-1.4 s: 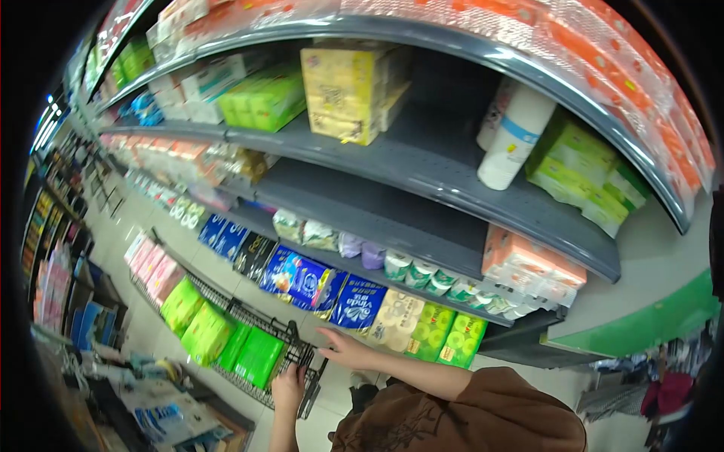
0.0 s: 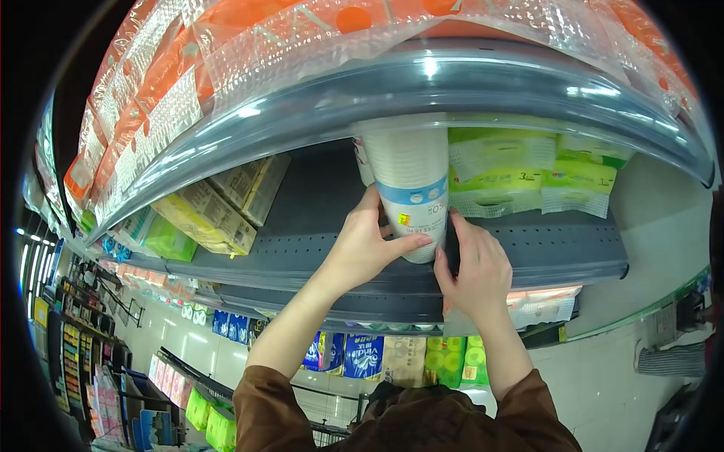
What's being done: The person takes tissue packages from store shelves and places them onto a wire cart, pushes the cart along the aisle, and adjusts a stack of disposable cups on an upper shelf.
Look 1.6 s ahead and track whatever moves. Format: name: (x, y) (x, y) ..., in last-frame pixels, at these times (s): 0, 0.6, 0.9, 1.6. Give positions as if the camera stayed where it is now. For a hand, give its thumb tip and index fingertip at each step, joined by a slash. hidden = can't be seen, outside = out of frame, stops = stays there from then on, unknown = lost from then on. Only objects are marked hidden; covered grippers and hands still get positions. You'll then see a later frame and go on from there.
white disposable cup stack with blue label: (411, 186) (401, 190) (399, 191) (391, 193)
left hand: (423, 238)/(402, 188) (392, 163)/(375, 134) (399, 165)/(390, 146) (376, 122)/(371, 116)

